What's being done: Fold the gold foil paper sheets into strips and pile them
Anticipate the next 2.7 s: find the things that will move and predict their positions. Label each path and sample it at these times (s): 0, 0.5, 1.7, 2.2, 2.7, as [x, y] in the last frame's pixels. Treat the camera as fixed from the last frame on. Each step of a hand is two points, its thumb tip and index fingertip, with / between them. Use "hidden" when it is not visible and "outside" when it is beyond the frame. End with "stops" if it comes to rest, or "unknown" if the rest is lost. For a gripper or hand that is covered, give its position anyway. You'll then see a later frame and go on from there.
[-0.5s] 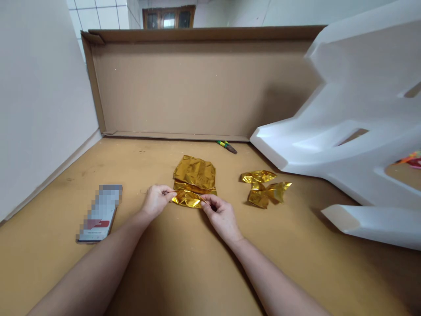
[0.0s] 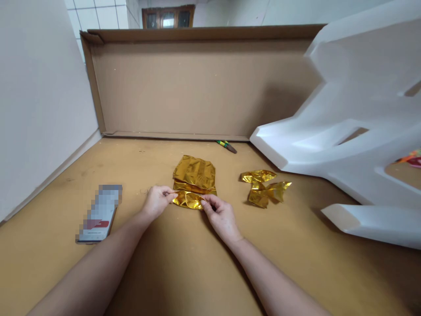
gold foil paper sheet: [188, 200] [188, 201] [192, 193] [258, 174] [252, 186]
left hand: [176, 195]/[176, 199] [176, 195]/[175, 200] [176, 183]/[176, 192] [171, 179]/[176, 188] [171, 178]/[176, 189]
right hand: [201, 200]/[199, 203] [200, 201]/[197, 203] [202, 193]/[203, 198] [246, 173]/[242, 183] [191, 183]/[190, 180]

